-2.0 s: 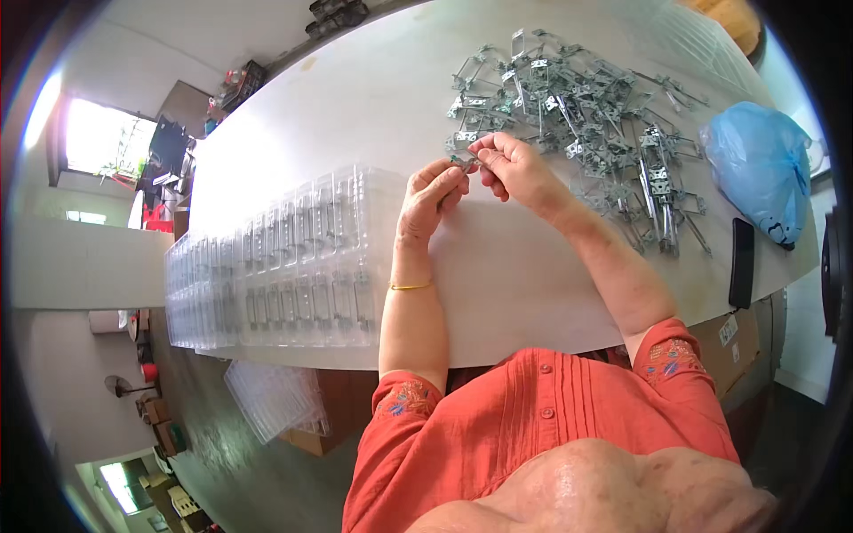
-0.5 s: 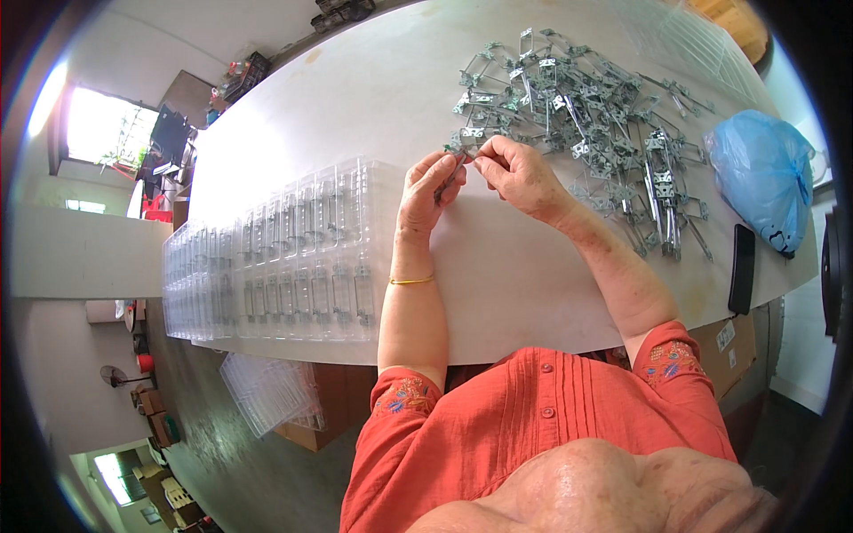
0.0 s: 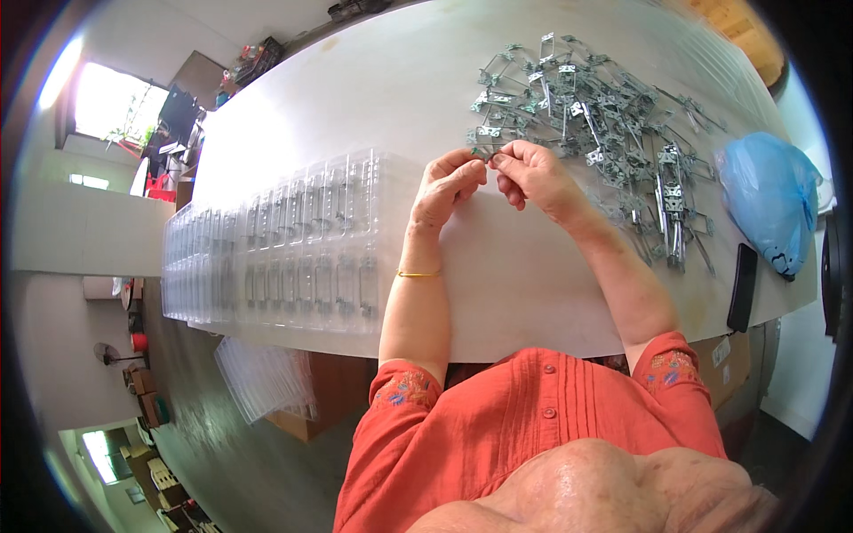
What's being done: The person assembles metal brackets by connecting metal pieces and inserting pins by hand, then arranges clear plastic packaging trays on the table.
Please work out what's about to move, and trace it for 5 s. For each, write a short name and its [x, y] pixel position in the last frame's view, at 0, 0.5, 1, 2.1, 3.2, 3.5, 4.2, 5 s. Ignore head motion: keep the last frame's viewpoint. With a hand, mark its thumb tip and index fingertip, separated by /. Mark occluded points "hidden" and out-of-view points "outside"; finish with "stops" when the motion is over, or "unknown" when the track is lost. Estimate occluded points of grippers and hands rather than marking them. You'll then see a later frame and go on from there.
metal bracket with two rods: [477, 157] [477, 152] [480, 153] [461, 162] [451, 146] [416, 154] [354, 192] [358, 188]
thin dark metal pin: [493, 159] [508, 146] [499, 136] [486, 162] stops
left hand: [477, 161]/[484, 167] [477, 151]/[489, 149] [491, 156]/[488, 142] [465, 159]/[464, 154] [449, 155]/[448, 159] [414, 167]/[407, 169] [352, 200]/[350, 205] [365, 208]/[359, 211]
right hand: [495, 158]/[495, 167] [511, 142]/[509, 150] [507, 141]/[500, 140] [493, 169]/[495, 168] stops

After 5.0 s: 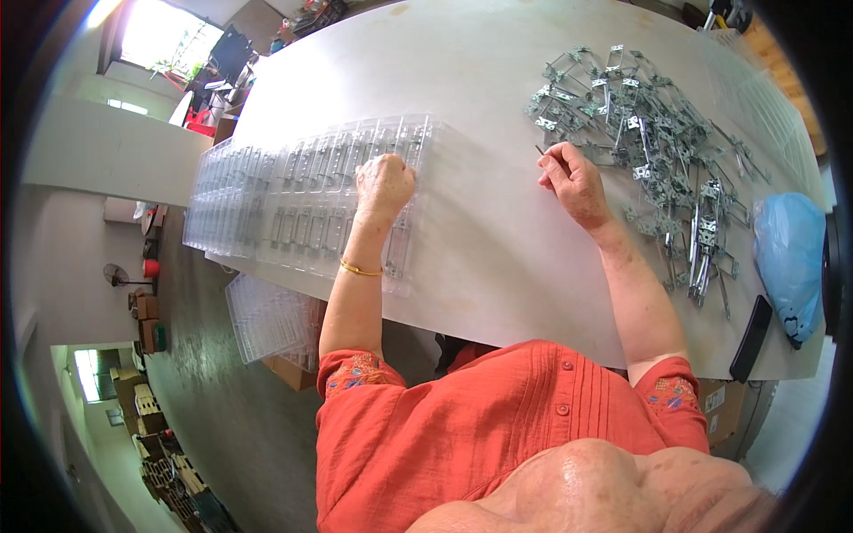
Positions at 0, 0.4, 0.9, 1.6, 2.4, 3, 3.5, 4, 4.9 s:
clear plastic packaging tray: [271, 320] [271, 320] [271, 320] [271, 320] [269, 314] [266, 318] [254, 342] [180, 318] [315, 188]
left hand: [409, 172]/[402, 174] [385, 164]/[386, 162] [343, 193]/[341, 192] [297, 237]/[297, 240] [298, 326]/[294, 329] [293, 331]/[290, 332] [274, 361]/[273, 367] [228, 339]/[230, 346] [348, 270]/[345, 278]
right hand: [546, 158]/[546, 164] [546, 159]/[545, 163] [551, 158]/[551, 162] [560, 153]/[558, 156] [576, 152]/[572, 155] [577, 152]/[574, 153] [565, 156]/[562, 158] [555, 159]/[554, 161] [549, 165]/[550, 168]

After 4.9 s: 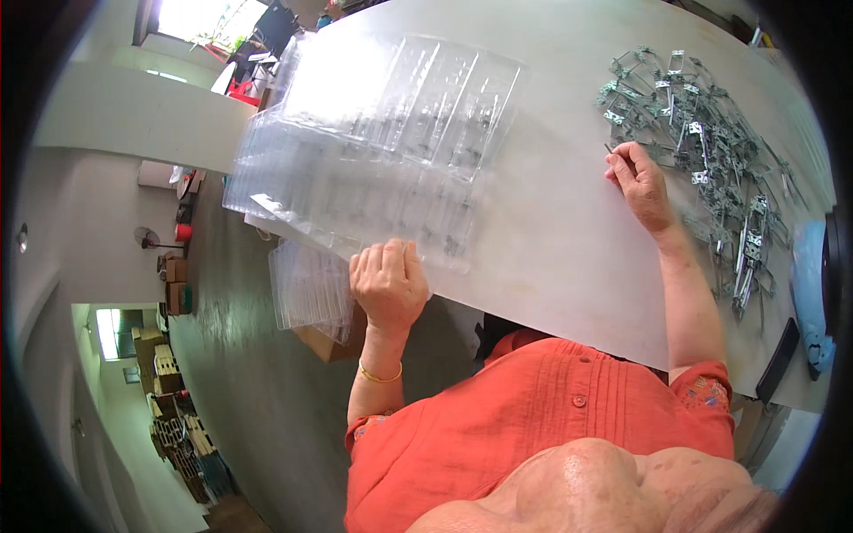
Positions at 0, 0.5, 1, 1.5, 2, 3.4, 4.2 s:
clear plastic packaging tray: [380, 153] [406, 167] [397, 161] [399, 160] [399, 161] [406, 175] [405, 172]
left hand: [407, 241]/[403, 248] [439, 245]/[438, 251] [435, 233]/[430, 242] [433, 230]/[428, 240] [435, 231]/[427, 240] [349, 232]/[357, 237] [356, 228]/[359, 233]

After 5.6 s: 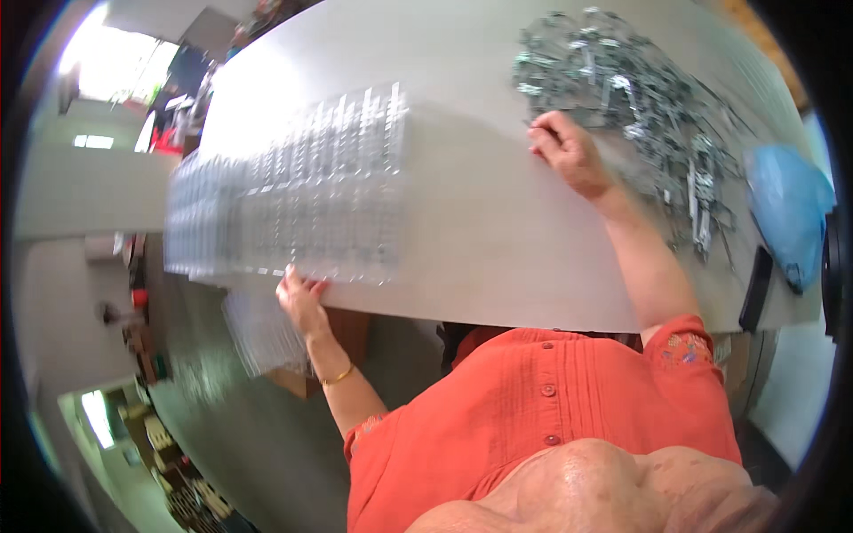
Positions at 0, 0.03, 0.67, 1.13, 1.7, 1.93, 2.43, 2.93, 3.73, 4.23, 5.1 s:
thin dark metal pin: [528, 124] [528, 124] [522, 124] hidden hidden hidden hidden hidden [540, 108] stops
clear plastic packaging tray: [327, 193] [324, 190] [332, 171] stops
metal bracket with two rods: hidden hidden hidden hidden hidden [623, 115] [605, 106] [598, 120] [490, 123] [503, 128] [519, 124]
left hand: [289, 261]/[293, 263] [287, 265]/[291, 267] [426, 185]/[407, 161] [601, 110]/[595, 102] [619, 114]/[628, 113] [627, 111]/[635, 110] [608, 84]/[604, 83] [597, 82]/[599, 88] [475, 102]/[488, 105] [500, 109]/[503, 113] [530, 125]/[523, 122]
right hand: [540, 132]/[541, 134] [535, 133]/[537, 135] [530, 131]/[534, 135] [508, 134]/[496, 120] [510, 134]/[504, 129] [497, 129]/[492, 118] [513, 128]/[508, 123] [517, 131]/[512, 109] [546, 112]/[542, 116] [540, 120]/[537, 123] [546, 115]/[537, 114]

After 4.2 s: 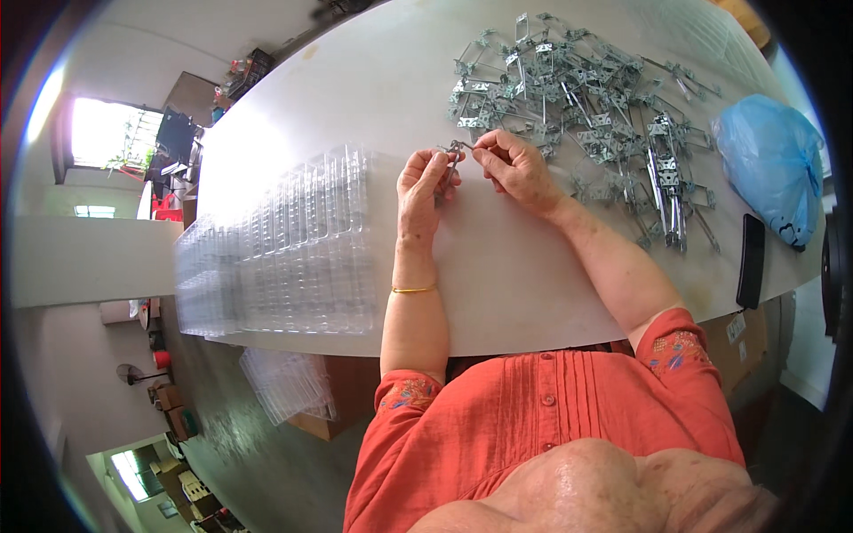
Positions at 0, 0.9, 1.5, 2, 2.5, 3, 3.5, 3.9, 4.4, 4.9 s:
thin dark metal pin: [468, 147] [471, 142] [484, 155] [486, 153] [487, 148] [470, 153] [473, 152] [474, 155] [494, 169] [468, 158]
metal bracket with two rods: [446, 171] [461, 163] [476, 170] [477, 173] [446, 175] [447, 174] [459, 164] [466, 173] [475, 184] [445, 172]
left hand: [439, 153]/[444, 155] [470, 160]/[465, 158] [480, 176]/[478, 166] [483, 185]/[481, 186] [444, 158]/[448, 165] [441, 159]/[448, 164] [464, 169]/[467, 175] [469, 179]/[466, 186] [478, 189]/[472, 200] [440, 157]/[449, 163]
right hand: [479, 153]/[478, 157] [483, 148]/[476, 147] [485, 146]/[485, 156] [487, 148]/[489, 159] [494, 139]/[490, 146] [478, 158]/[475, 161] [486, 152]/[478, 153] [488, 151]/[479, 163] [491, 152]/[493, 166] [477, 167]/[476, 171]

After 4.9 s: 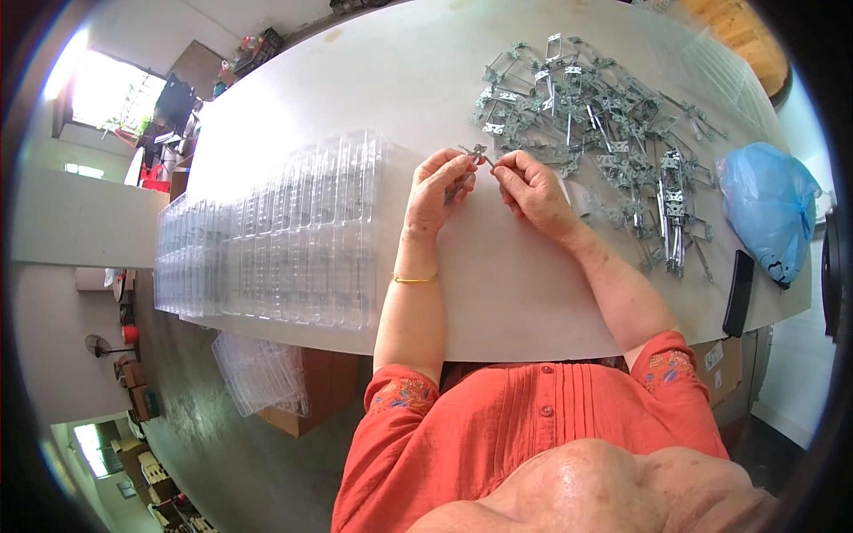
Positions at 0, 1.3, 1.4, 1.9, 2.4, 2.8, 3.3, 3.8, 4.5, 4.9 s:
thin dark metal pin: [489, 161] [503, 164] [504, 162] [508, 161] [502, 161] [501, 162] [492, 175] [502, 158] [510, 158] [502, 162]
metal bracket with two rods: [464, 172] [488, 167] [490, 165] [490, 161] [484, 162] [471, 162] [482, 155] [479, 140] [485, 172] [489, 178]
left hand: [461, 156]/[469, 163] [490, 171]/[489, 178] [490, 168]/[491, 175] [491, 163]/[494, 168] [485, 160]/[488, 166] [475, 151]/[481, 155] [469, 149]/[477, 157] [460, 147]/[478, 144] [452, 146]/[474, 163] [478, 171]/[478, 188]
right hand: [497, 172]/[494, 176] [507, 165]/[504, 172] [507, 165]/[504, 172] [510, 164]/[509, 172] [508, 165]/[507, 172] [507, 168]/[506, 174] [495, 185]/[490, 180] [508, 161]/[502, 154] [514, 164]/[516, 163] [510, 170]/[512, 168]

